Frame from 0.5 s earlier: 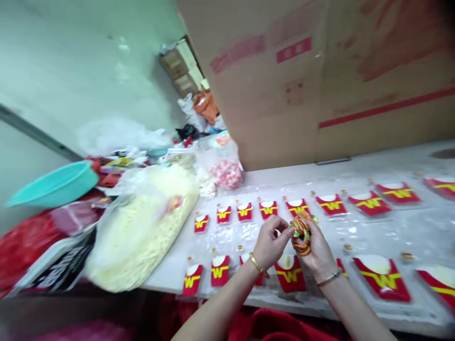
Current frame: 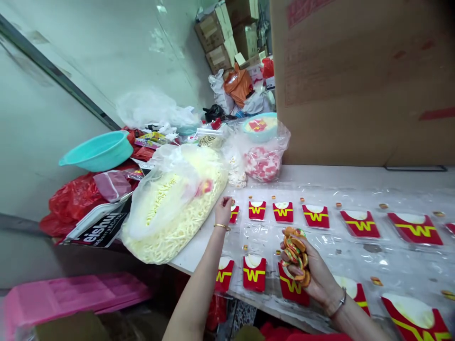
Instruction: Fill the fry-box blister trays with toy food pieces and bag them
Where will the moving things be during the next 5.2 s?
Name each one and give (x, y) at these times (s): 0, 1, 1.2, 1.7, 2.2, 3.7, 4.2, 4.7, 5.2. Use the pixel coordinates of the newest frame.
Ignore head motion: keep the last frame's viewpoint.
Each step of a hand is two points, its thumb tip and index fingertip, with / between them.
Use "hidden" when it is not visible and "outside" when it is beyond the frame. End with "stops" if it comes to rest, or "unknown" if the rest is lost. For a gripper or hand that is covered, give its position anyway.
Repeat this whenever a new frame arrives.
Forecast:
handful of toy pizzas: (295, 256) (284, 240) (285, 240) (289, 239) (306, 236) (348, 232) (364, 230) (393, 230) (394, 234)
round toy pizza: hidden (272, 219) (267, 207) (260, 188) stops
round toy pizza: hidden hidden hidden hidden hidden hidden (350, 213) (370, 203) (353, 192)
left hand: (233, 199)/(233, 200) (271, 211)/(269, 213) (258, 194)/(259, 196) (279, 208)/(280, 208) (282, 188)/(280, 189) (315, 189)/(313, 187) (359, 209)/(345, 208) (379, 200)/(366, 199) (355, 190)/(353, 190)
right hand: (295, 236)/(289, 235) (277, 224)/(273, 227) (279, 225)/(273, 224) (280, 226)/(277, 228) (300, 219)/(292, 218) (346, 217)/(337, 217) (362, 213)/(354, 217) (394, 212)/(381, 218) (393, 216)/(386, 223)

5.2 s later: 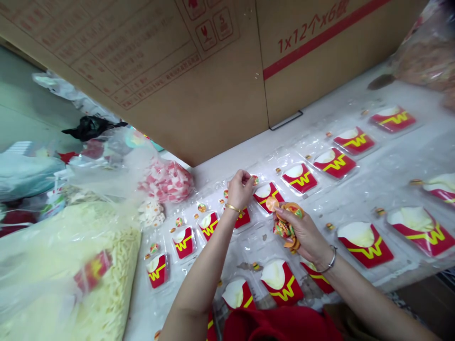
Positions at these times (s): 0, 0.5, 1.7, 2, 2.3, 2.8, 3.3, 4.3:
handful of toy pizzas: (287, 225) (299, 222) (350, 204) (365, 195) (370, 184) (384, 193) (392, 194) (438, 174)
round toy pizza: hidden (281, 199) (283, 155) stops
round toy pizza: hidden hidden hidden (336, 180) (340, 169) hidden hidden hidden
left hand: (254, 180)/(252, 181) (279, 190)/(276, 188) (350, 181)/(345, 185) (361, 167)/(344, 168) (368, 154)/(351, 157) (324, 142)/(324, 145) (340, 147)/(343, 143) (393, 120)/(376, 127)
right hand: (279, 208)/(280, 211) (291, 203)/(289, 205) (342, 189)/(336, 196) (360, 178)/(351, 187) (364, 166)/(361, 176) (376, 176)/(375, 186) (384, 173)/(377, 184) (446, 152)/(420, 143)

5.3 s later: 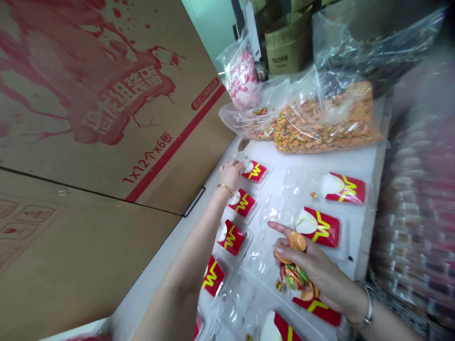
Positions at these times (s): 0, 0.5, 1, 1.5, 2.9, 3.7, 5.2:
handful of toy pizzas: (294, 265) (332, 272) (358, 273) (350, 296) outside outside outside
round toy pizza: hidden (298, 181) (310, 180) (317, 185) stops
round toy pizza: hidden hidden hidden (286, 215) (294, 222) stops
round toy pizza: hidden hidden hidden hidden (282, 268) (292, 278) (292, 278)
round toy pizza: hidden hidden hidden hidden hidden (254, 323) (270, 337)
left hand: (244, 173)/(250, 170) (305, 183)/(307, 185) (307, 190)/(319, 182) (299, 223)/(301, 224) (287, 278)/(284, 277) (248, 340)/(247, 339) unknown
right hand: (278, 246)/(272, 226) (317, 236)/(306, 240) (348, 235)/(337, 230) (342, 254)/(327, 246) outside/(327, 322) outside outside

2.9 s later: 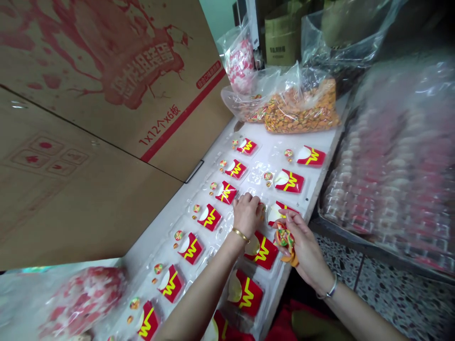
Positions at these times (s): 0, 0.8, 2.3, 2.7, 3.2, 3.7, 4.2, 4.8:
handful of toy pizzas: (286, 242) (272, 275) (238, 330) outside outside outside outside outside
round toy pizza: hidden (239, 237) (249, 244) stops
round toy pizza: hidden hidden hidden (191, 334) (199, 332) (207, 329) stops
left hand: (263, 205)/(261, 206) (236, 238)/(235, 238) outside outside outside outside outside outside
right hand: (287, 218)/(282, 214) (271, 244)/(263, 245) (234, 292)/(226, 299) (213, 323)/(213, 322) outside outside outside outside

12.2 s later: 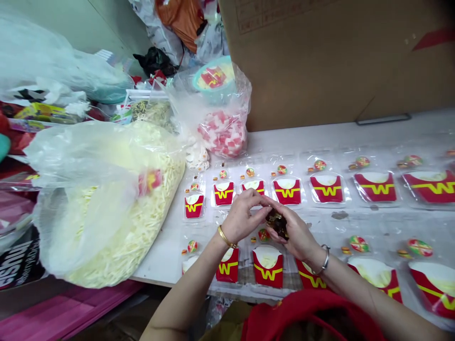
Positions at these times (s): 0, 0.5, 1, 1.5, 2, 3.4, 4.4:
handful of dark toy bottles: (277, 224) (283, 218) (296, 212) (321, 221) (321, 223) (333, 222) (341, 214)
left hand: (271, 209)/(271, 209) (269, 191)/(271, 191) (248, 164)/(251, 164) (283, 200)/(280, 199) (277, 193)/(278, 194) (284, 193)/(280, 196) (332, 194)/(325, 198)
right hand: (274, 205)/(261, 199) (283, 199)/(273, 200) (295, 196)/(285, 195) (319, 204)/(312, 201) (317, 205)/(309, 204) (328, 206)/(319, 202) (344, 199)/(330, 190)

